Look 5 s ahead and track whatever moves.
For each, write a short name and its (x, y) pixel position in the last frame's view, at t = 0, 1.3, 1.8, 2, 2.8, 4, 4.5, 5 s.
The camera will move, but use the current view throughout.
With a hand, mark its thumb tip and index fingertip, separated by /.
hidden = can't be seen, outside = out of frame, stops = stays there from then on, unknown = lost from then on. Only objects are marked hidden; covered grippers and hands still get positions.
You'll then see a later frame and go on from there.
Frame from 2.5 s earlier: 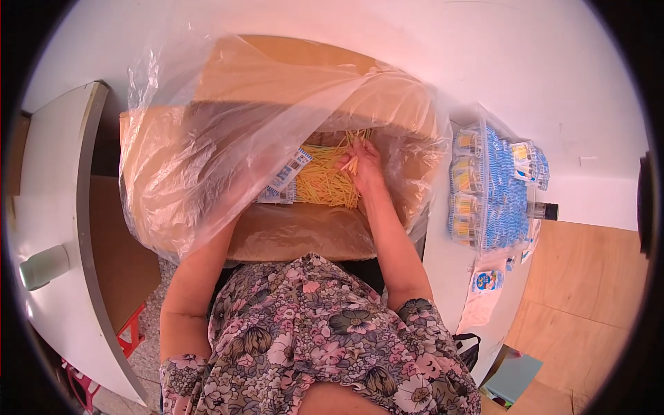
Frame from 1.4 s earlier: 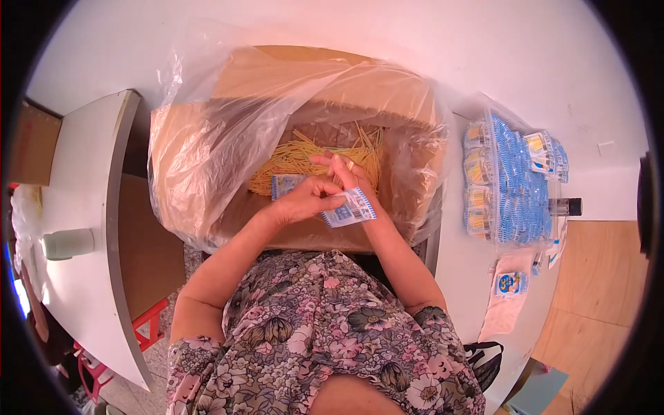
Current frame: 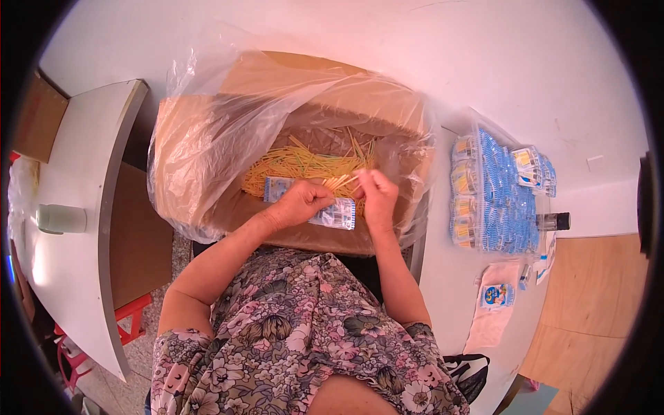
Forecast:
blue and white plastic packet: (334, 214) (331, 219) (331, 213) (324, 195) (318, 186) (352, 212) (487, 293) (497, 295)
bundle of yellow sticks: (342, 183) (338, 187) (348, 187) (342, 223) (349, 216) hidden hidden hidden
left hand: (330, 203)/(330, 202) (334, 208)/(334, 204) (327, 212)/(322, 213) (316, 192)/(318, 195) (308, 186)/(311, 187) (346, 211)/(348, 209) (283, 172)/(284, 173) (277, 199)/(275, 173)
right hand: (358, 174)/(355, 180) (325, 181)/(335, 189) (348, 173)/(352, 181) (338, 210)/(347, 212) (336, 206)/(343, 210) (372, 218)/(380, 208) (497, 293)/(507, 288) (476, 257)/(478, 251)

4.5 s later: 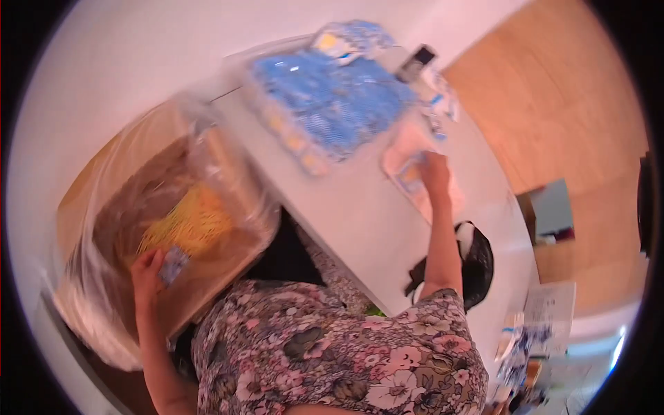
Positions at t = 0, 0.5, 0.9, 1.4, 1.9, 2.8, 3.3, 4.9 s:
blue and white plastic packet: (172, 265) (172, 265) (171, 262) (163, 251) (173, 242) (179, 238) (172, 239) (185, 257)
bundle of yellow sticks: hidden hidden hidden hidden hidden (208, 183) (190, 187) (185, 226)
left hand: (159, 253)/(162, 251) (183, 269)/(164, 253) (178, 266)/(166, 252) (183, 257)/(183, 252) (181, 247)/(181, 245) (183, 248)/(183, 244) (179, 251)/(180, 249) (202, 262)/(204, 259)
right hand: (422, 165)/(427, 154) (337, 172)/(330, 168) (231, 222)/(216, 222) (186, 245)/(189, 240) (222, 194)/(226, 194) (202, 174)/(203, 173) (178, 168)/(179, 171) (170, 211)/(179, 230)

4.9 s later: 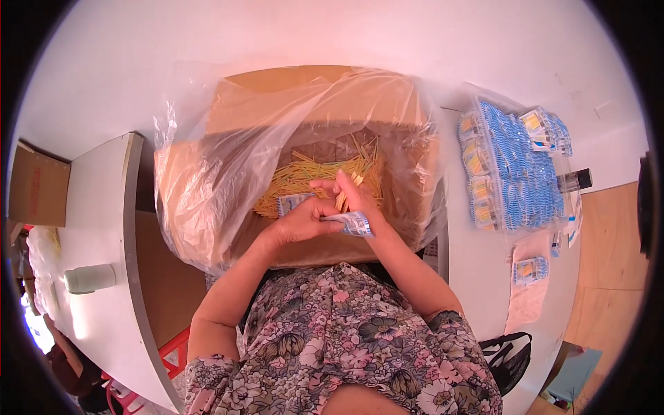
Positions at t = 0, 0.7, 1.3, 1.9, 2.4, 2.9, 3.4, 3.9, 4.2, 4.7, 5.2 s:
blue and white plastic packet: (350, 223) (375, 225) (375, 232) (365, 216) (336, 194) (349, 208) (370, 206) (532, 261) (531, 270) stops
bundle of yellow sticks: (347, 191) (361, 202) (359, 199) (358, 197) (377, 220) (366, 201) hidden hidden hidden hidden hidden
left hand: (340, 231)/(341, 228) (364, 224)/(367, 219) (360, 229)/(364, 224) (352, 223)/(352, 219) (328, 207)/(333, 202) (342, 217)/(347, 209) (359, 220)/(364, 216) (301, 195)/(301, 190) (296, 214)/(288, 195) (289, 209)/(286, 186) (292, 208)/(289, 194)
right hand: (342, 170)/(337, 190) (367, 182)/(348, 166) (344, 200)/(359, 204) (356, 181)/(366, 190) (367, 202)/(373, 208) (356, 175)/(369, 186) (372, 205)/(381, 198) (536, 260)/(548, 252) (538, 267)/(551, 264) (515, 244)/(521, 236) (366, 225)/(363, 217)

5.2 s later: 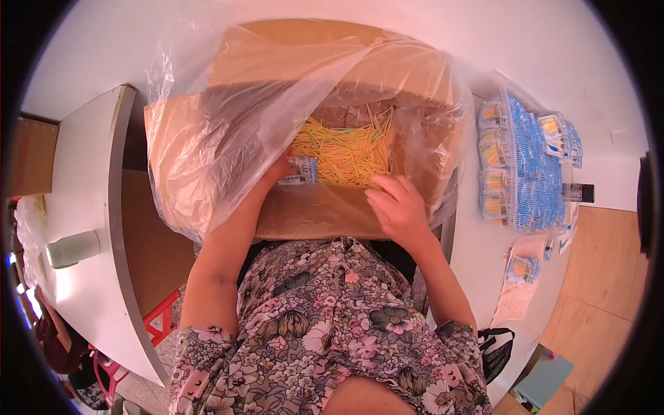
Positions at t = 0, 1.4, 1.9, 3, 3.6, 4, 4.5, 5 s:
blue and white plastic packet: (301, 170) (301, 170) (301, 170) (301, 170) (300, 170) (329, 165) (336, 174) (378, 224)
bundle of yellow sticks: hidden (359, 125) (362, 137) (339, 163) (339, 167) (357, 155) (368, 202) (381, 185)
left hand: (293, 173)/(291, 158) (299, 180)/(301, 157) (291, 172)/(288, 157) (297, 161)/(295, 154) (289, 165)/(288, 154) (322, 163)/(327, 162) (321, 165)/(327, 168) (368, 216)/(373, 216)
right hand: (377, 201)/(375, 193) (370, 133)/(372, 126) (356, 132)/(350, 138) (329, 171)/(338, 158) (330, 178)/(335, 165) (340, 162)/(344, 163) (356, 192)/(360, 207) (370, 178)/(356, 174)

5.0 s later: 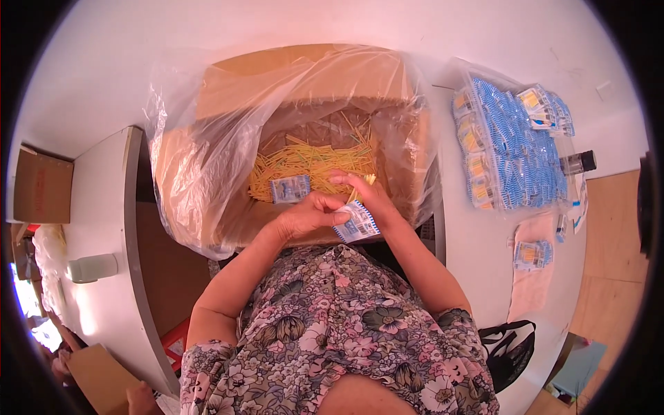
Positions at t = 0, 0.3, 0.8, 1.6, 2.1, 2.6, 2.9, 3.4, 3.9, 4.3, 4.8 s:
blue and white plastic packet: (354, 221) (355, 217) (358, 224) (332, 196) (337, 197) (343, 199) (336, 217) (368, 213) (356, 196) (353, 187) (465, 248)
bundle of yellow sticks: (360, 188) (364, 184) (358, 187) (360, 213) (358, 191) (360, 186) (362, 191) (364, 177) (375, 185) hidden hidden
left hand: (349, 218)/(357, 219) (350, 211)/(356, 213) (355, 214)/(359, 212) (322, 201)/(326, 197) (327, 200)/(332, 192) (333, 204)/(338, 199) (331, 219)/(337, 213) (353, 213)/(357, 207) (343, 201)/(349, 192) (345, 193)/(352, 191) (316, 191)/(319, 183)
right hand: (347, 182)/(336, 181) (340, 201)/(334, 183) (347, 183)/(337, 174) (351, 196)/(355, 193) (343, 170)/(351, 181) (348, 162)/(364, 171) (352, 165)/(365, 177) (344, 180)/(354, 179) (362, 165)/(372, 175) (362, 169)/(371, 163) (477, 245)/(483, 234)

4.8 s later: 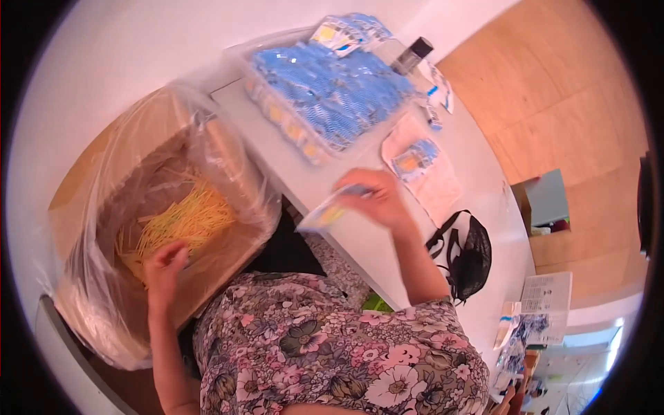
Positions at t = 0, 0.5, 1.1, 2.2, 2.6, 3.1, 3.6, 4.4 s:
blue and white plastic packet: (332, 210) (422, 166) (405, 168) stops
blue and white plastic packet: (170, 260) (170, 260) (170, 260) (175, 249) (165, 246) (153, 242) (160, 249) (191, 264)
bundle of yellow sticks: hidden hidden hidden hidden hidden (168, 204) (177, 203) (193, 202)
left hand: (183, 252)/(182, 243) (186, 256)/(171, 240) (179, 264)/(162, 244) (169, 253)/(172, 251) (139, 248)/(132, 244) (138, 248)/(131, 244) (148, 254)/(144, 250) (187, 266)/(189, 259)
right hand: (341, 199)/(340, 186) (427, 161)/(437, 146) (368, 164)/(363, 152) (172, 224)/(174, 226) (162, 218)/(151, 205) (175, 204)/(172, 197) (148, 190)/(150, 191) (180, 199)/(181, 211)

